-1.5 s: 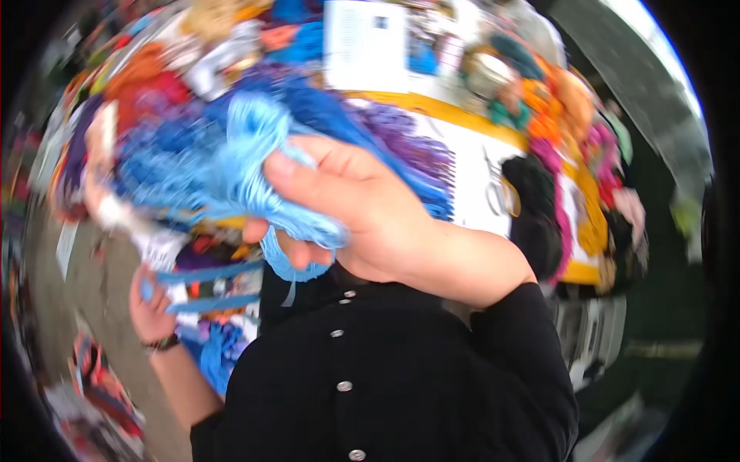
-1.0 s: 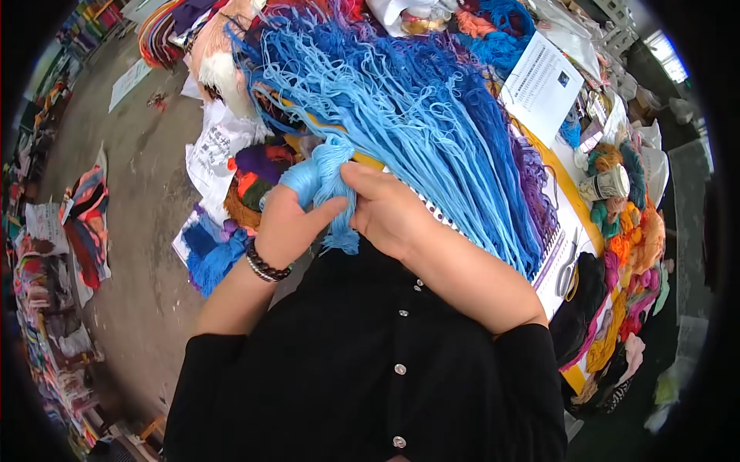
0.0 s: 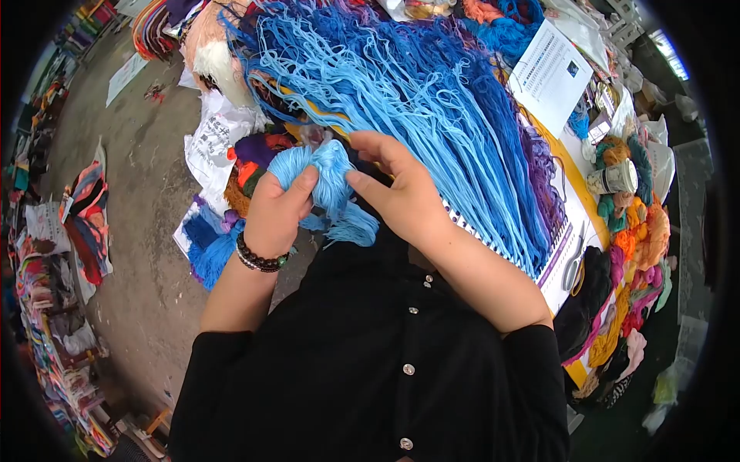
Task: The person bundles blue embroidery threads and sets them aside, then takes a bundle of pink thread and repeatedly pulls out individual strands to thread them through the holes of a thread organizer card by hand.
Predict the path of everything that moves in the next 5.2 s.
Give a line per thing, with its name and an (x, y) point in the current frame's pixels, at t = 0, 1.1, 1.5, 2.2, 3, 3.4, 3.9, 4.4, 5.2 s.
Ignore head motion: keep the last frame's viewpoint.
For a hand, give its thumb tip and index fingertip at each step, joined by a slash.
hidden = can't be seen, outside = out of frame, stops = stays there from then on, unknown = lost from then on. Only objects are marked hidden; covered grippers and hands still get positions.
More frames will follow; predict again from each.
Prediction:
light blue thread bundle: (324, 179) (315, 209) (313, 203) (310, 224) (332, 217) (341, 175) (316, 223) (332, 188) (194, 214)
left hand: (312, 164)/(322, 170) (309, 170)/(349, 204) (308, 199)/(321, 156) (318, 215)/(329, 146) (307, 183)/(310, 136) (300, 184)/(300, 144) (337, 207)/(328, 198) (298, 177)/(320, 165) (156, 201)/(151, 194)
right hand: (352, 172)/(355, 142) (363, 148)/(335, 196) (366, 168)/(367, 167) (344, 254)/(327, 267) (341, 252)/(326, 242) (484, 100)/(470, 103) (294, 246)/(291, 218) (322, 214)/(320, 200) (347, 171)/(346, 165)

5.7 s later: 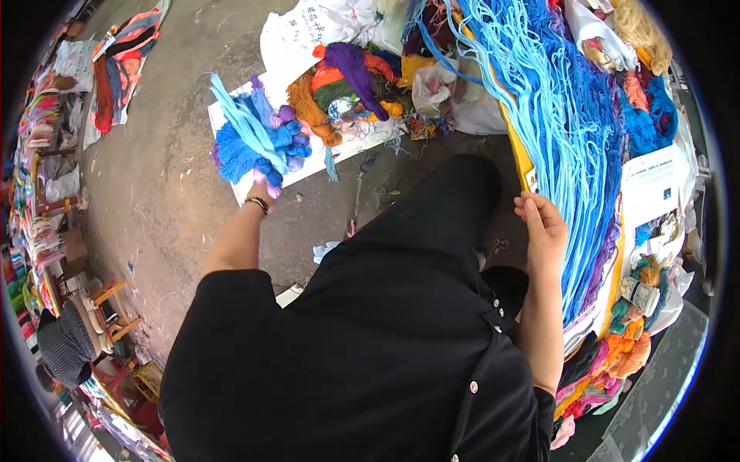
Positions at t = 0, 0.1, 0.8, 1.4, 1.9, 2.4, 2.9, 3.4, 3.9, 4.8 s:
pink thread bundle: (597, 360) (597, 360) (597, 360) (597, 360) (597, 360) (597, 360) (597, 360) (597, 360) (593, 386) (649, 335)
left hand: (272, 202)/(264, 177) (293, 214)/(290, 199) (479, 151)/(488, 144) (558, 137)/(562, 118) (560, 139)/(562, 121) (558, 140)/(562, 123) (548, 137)/(555, 122) (551, 127)/(548, 110) (583, 127)/(587, 104) (658, 375)/(674, 338)
right hand: (528, 202)/(523, 195) (536, 209)/(531, 200) (574, 354)/(576, 348) (558, 363)/(557, 361) (559, 360)/(557, 359) (557, 360)/(555, 360) (557, 360)/(554, 360) (587, 378)/(588, 379) (591, 388)/(585, 388) (635, 363)/(647, 359)

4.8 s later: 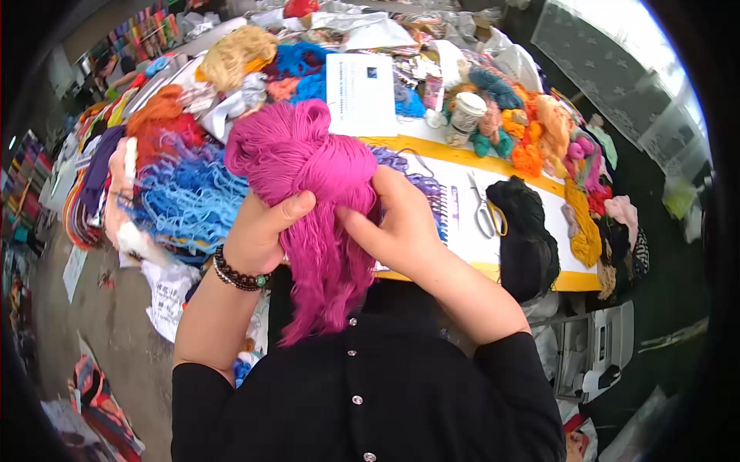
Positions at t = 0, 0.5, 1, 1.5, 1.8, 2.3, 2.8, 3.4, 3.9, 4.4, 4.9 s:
pink thread bundle: (314, 196) (263, 206) (253, 222) (250, 230) (255, 234) (231, 226) (138, 230) (110, 245) (118, 281) (220, 294) (245, 282)
left hand: (310, 195)/(317, 152) (227, 197)/(244, 176) (244, 229)/(214, 185) (196, 229)/(199, 193) (216, 219)/(216, 197) (220, 195)/(250, 179) (65, 163)/(94, 129) (28, 164)/(54, 140) (34, 209)/(61, 177) (197, 265)/(220, 246) (259, 283)/(257, 254)
right hand: (349, 211)/(362, 183) (319, 200)/(303, 194) (289, 242)/(269, 198) (297, 232)/(293, 206) (252, 202)/(261, 198) (220, 207)/(217, 186) (274, 441)/(205, 447) (277, 413)/(216, 446) (263, 430)/(225, 459) (236, 327)/(241, 330) (260, 269)/(262, 283)

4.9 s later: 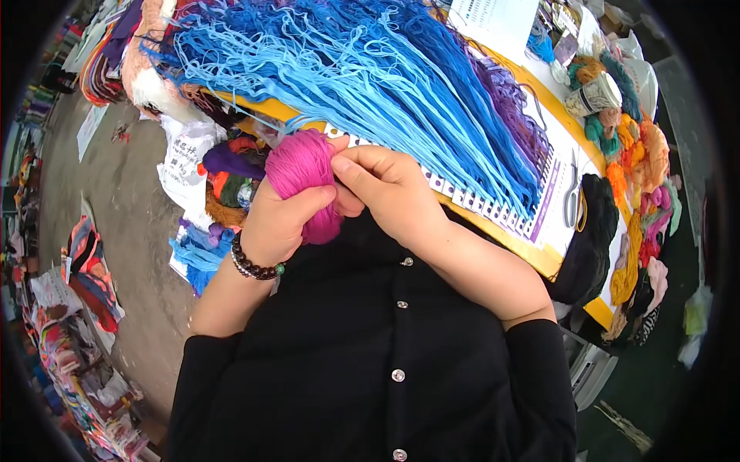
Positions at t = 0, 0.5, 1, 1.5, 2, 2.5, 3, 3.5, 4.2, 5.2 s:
pink thread bundle: (303, 176) (311, 166) (290, 172) (233, 189) (290, 125) (290, 120) (290, 124) (286, 121) (291, 124) (293, 125)
pink thread strand: hidden hidden (377, 173) (427, 157) (453, 149) (447, 145) (447, 145) (440, 143) (442, 146) (446, 145)
left hand: (331, 187)/(338, 139) (343, 178)/(350, 142) (297, 165)/(310, 146) (188, 166)/(205, 146) (318, 130)/(313, 123) (319, 127)/(312, 122) (321, 126)/(317, 118) (316, 126)/(311, 118) (321, 128)/(318, 118) (323, 128)/(319, 119)
right hand: (339, 165)/(334, 187) (351, 158)/(341, 165) (461, 118)/(438, 112) (561, 100)/(559, 95) (332, 130)/(335, 141) (337, 128)/(340, 141) (338, 126)/(341, 141) (335, 126)/(341, 127) (336, 131)/(347, 135) (335, 132)/(345, 141)

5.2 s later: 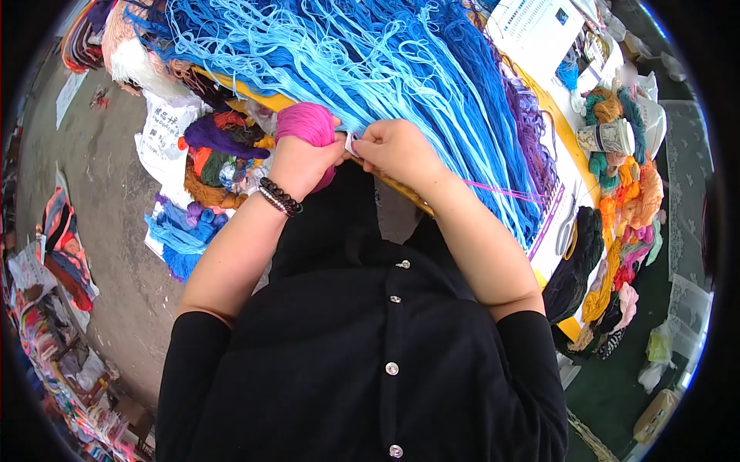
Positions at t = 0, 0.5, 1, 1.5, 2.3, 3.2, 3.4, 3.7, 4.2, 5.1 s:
pink thread bundle: (306, 129) (308, 129) (294, 136) (300, 134) (302, 132) (278, 128) (204, 142) (203, 162) (281, 197) (235, 201)
pink thread strand: (476, 186) (471, 184) (468, 184) (469, 186) (465, 185) (338, 140) (266, 121) (286, 152) (299, 153) (325, 156)
left hand: (343, 140)/(338, 125) (343, 145)/(340, 130) (324, 135)/(317, 121) (337, 138)/(331, 126) (338, 145)/(336, 117) (297, 116)/(304, 93) (153, 106)/(159, 79) (174, 128)/(192, 115) (319, 204)/(332, 160) (193, 165)/(215, 130)
right hand: (358, 147)/(366, 158) (359, 147)/(368, 145) (367, 149)/(371, 140) (354, 151)/(352, 146) (356, 150)/(353, 148) (368, 148)/(364, 134) (366, 150)/(364, 134) (349, 156)/(353, 138) (322, 194)/(312, 193) (625, 157)/(620, 145)

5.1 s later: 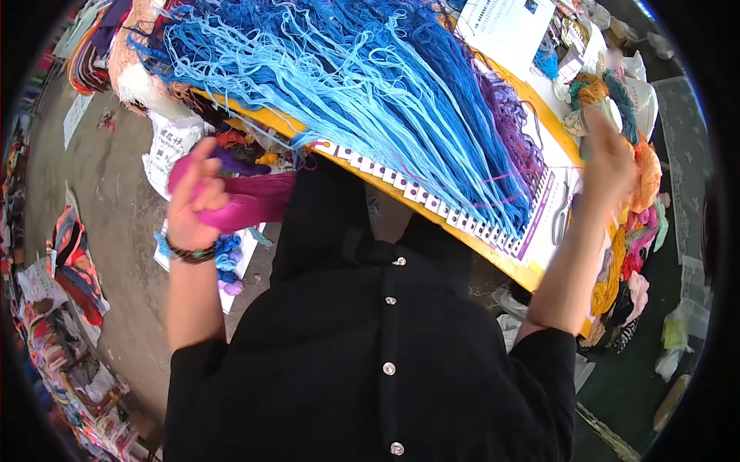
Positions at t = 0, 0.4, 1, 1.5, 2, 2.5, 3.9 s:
pink thread bundle: (225, 199) (304, 139) (308, 139) (308, 138) (318, 143) (182, 150) (221, 195)
pink thread strand: (491, 179) (475, 179) (476, 180) (464, 177) (464, 177) (240, 124) (312, 154)
left hand: (189, 167)/(208, 139) (340, 146)/(333, 135) (340, 151)/(339, 141) (337, 139)/(334, 129) (350, 153)/(353, 132) (130, 118)/(134, 104) (179, 179)/(186, 149)
right hand: (593, 118)/(588, 109) (357, 154)/(355, 165) (354, 150)/(354, 163) (363, 150)/(359, 144) (376, 142)/(368, 132) (358, 155)/(359, 144) (671, 155)/(668, 149)

